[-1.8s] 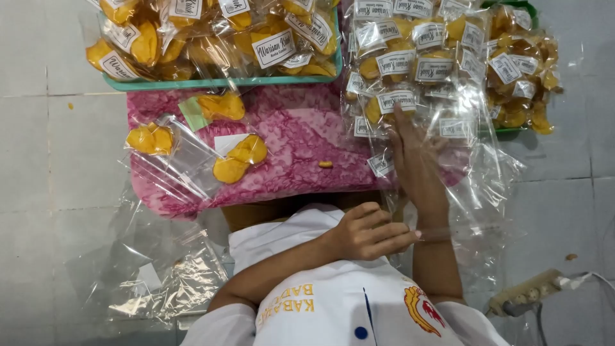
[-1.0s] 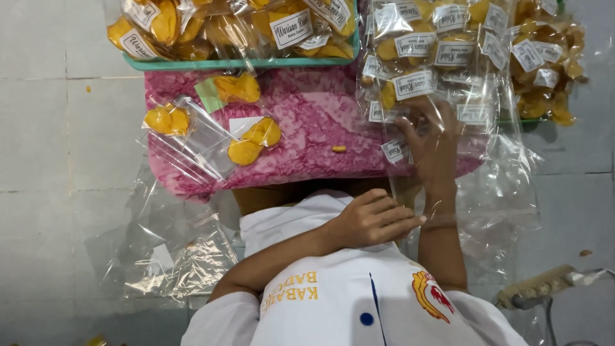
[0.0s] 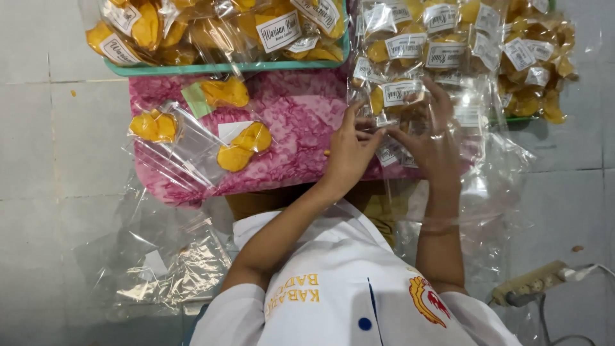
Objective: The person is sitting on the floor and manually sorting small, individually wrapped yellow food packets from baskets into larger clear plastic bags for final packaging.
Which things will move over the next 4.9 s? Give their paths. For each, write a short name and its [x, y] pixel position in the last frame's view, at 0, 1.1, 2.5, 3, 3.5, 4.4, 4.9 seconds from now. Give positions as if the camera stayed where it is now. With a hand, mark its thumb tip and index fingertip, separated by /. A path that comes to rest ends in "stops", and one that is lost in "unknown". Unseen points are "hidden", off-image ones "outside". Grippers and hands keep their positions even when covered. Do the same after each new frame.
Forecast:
large clear plastic bag: [428, 106] [437, 105] [435, 106] [437, 108] [449, 108] stops
labeled yellow chip packet: hidden hidden hidden hidden hidden [394, 99] [389, 151]
left hand: [383, 133]/[362, 99] [378, 129]/[367, 104] [375, 119]/[365, 107] [378, 130]/[365, 111] [371, 178]/[359, 140] [354, 150]/[295, 59] [379, 161]/[366, 123]
right hand: [379, 130]/[421, 76] [386, 121]/[401, 113] [413, 165]/[405, 139] [573, 284]/[557, 265] outside [429, 128]/[434, 112] [416, 179]/[443, 154]

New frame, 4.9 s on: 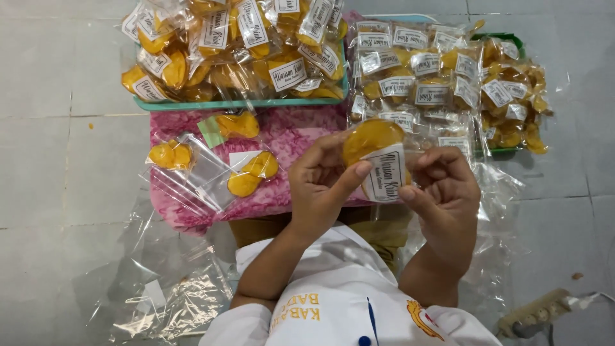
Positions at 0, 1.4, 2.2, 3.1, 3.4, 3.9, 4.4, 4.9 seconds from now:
labeled yellow chip packet: [379, 161] [398, 203] [445, 277] [439, 191] [443, 147] [427, 120] [427, 118] [433, 120]
left hand: [370, 169]/[357, 136] [383, 218]/[381, 197] [375, 224]/[414, 228] [423, 218]/[430, 207] [416, 230]/[421, 223] [402, 224]/[407, 217] [390, 153]/[391, 132] [380, 145]/[367, 103]
right hand: [404, 185]/[426, 163] [396, 215]/[400, 202] [462, 290]/[461, 288] [450, 220]/[438, 217] [415, 187]/[443, 149] [415, 157]/[431, 122] [416, 132]/[423, 122] [401, 148]/[421, 120]

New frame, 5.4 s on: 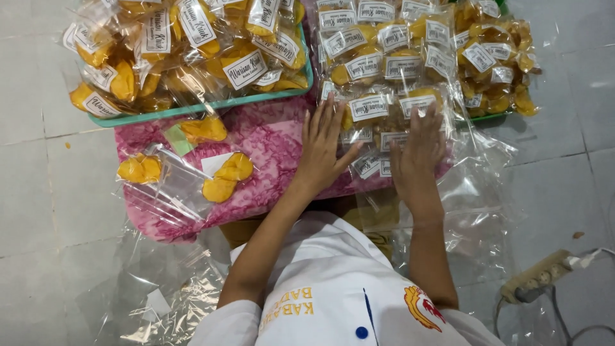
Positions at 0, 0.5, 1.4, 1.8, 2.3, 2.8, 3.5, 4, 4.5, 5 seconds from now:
labeled yellow chip packet: [419, 104] [421, 107] [419, 106] [410, 101] [410, 101] [413, 101] [406, 97] stops
left hand: [361, 144]/[343, 102] [364, 149]/[340, 101] [370, 154]/[367, 111] [378, 155]/[379, 118] [384, 145]/[390, 105] [381, 144]/[383, 102] [384, 145]/[396, 108] [383, 146]/[394, 107] [388, 147]/[394, 104] [380, 145]/[379, 106]
right hand: [394, 142]/[415, 108] [373, 147]/[368, 112] [402, 138]/[423, 108] [391, 137]/[401, 106] [398, 135]/[417, 104] [405, 120]/[409, 103] [406, 117]/[411, 97] [411, 133]/[412, 105] [415, 188]/[420, 152] [447, 278]/[438, 290]

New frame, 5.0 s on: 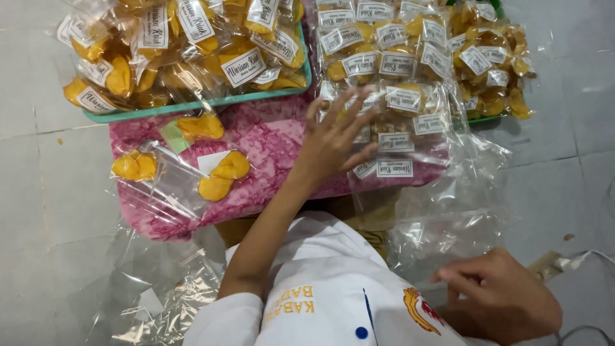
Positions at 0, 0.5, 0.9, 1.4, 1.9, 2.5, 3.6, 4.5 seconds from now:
labeled yellow chip packet: [261, 12] [261, 12] [261, 12] [271, 16] [308, 109] [350, 165] [352, 191] [475, 217]
left hand: [379, 142]/[379, 104] [291, 136]/[291, 125] [296, 148]/[297, 139] [291, 150]/[292, 142] [295, 119]/[300, 102] [356, 182]/[346, 150] [349, 160]/[349, 155] [392, 233]/[403, 216]
right hand: [442, 275]/[433, 287] [330, 169]/[318, 160] [270, 50]/outside [273, 38]/[276, 41] [335, 152]/[327, 148] [375, 158]/[371, 153] [359, 191]/[373, 163] [494, 213]/[511, 207]

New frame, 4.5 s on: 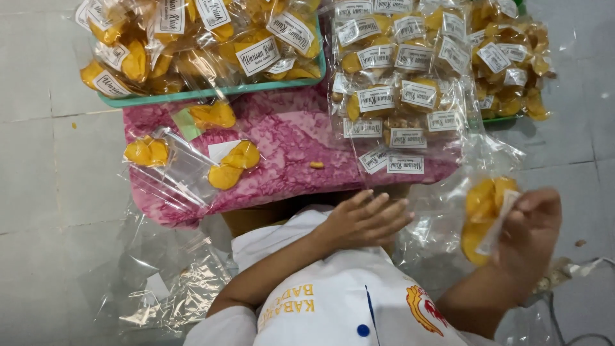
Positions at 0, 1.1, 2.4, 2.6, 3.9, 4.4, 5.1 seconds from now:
labeled yellow chip packet: [488, 219] [435, 154] [459, 93] [457, 93] [465, 106] stops
left hand: [400, 232]/[412, 215] [419, 211]/[419, 204] [407, 223]/[410, 216] [409, 223]/[408, 218] [388, 225]/[400, 218] [366, 238]/[369, 237] [376, 248]/[371, 241]
right hand: [509, 216]/[527, 211] [434, 176]/[447, 142] [426, 110]/[451, 105] [430, 104]/[452, 100] [493, 228]/[473, 226] [421, 166]/[420, 135] outside

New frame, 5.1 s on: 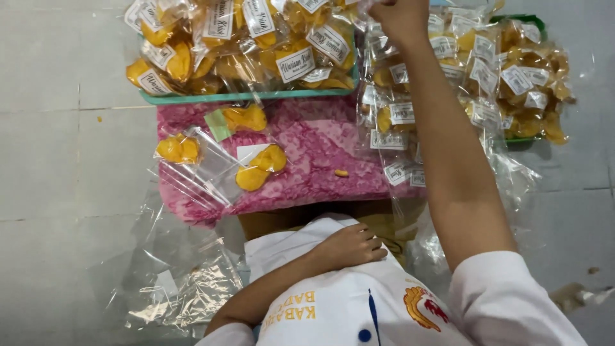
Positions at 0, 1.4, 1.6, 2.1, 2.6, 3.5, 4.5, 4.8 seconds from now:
labeled yellow chip packet: [363, 8] [407, 181] [412, 183] [400, 188] [406, 200] [405, 190] [415, 174] [417, 177]
left hand: [382, 257]/[377, 250] [401, 206]/[399, 165] [393, 199]/[395, 176] [399, 202]/[395, 209] [367, 178]/[363, 164] [402, 205]/[378, 164] [412, 184]/[389, 150] [409, 195]/[391, 161]
right hand: [380, 8]/[382, 10] [438, 184]/[431, 170] [436, 192]/[444, 171] [431, 199]/[443, 192] [409, 216]/[414, 196] [425, 231]/[415, 171] [434, 180]/[430, 155] [438, 180]/[435, 150]

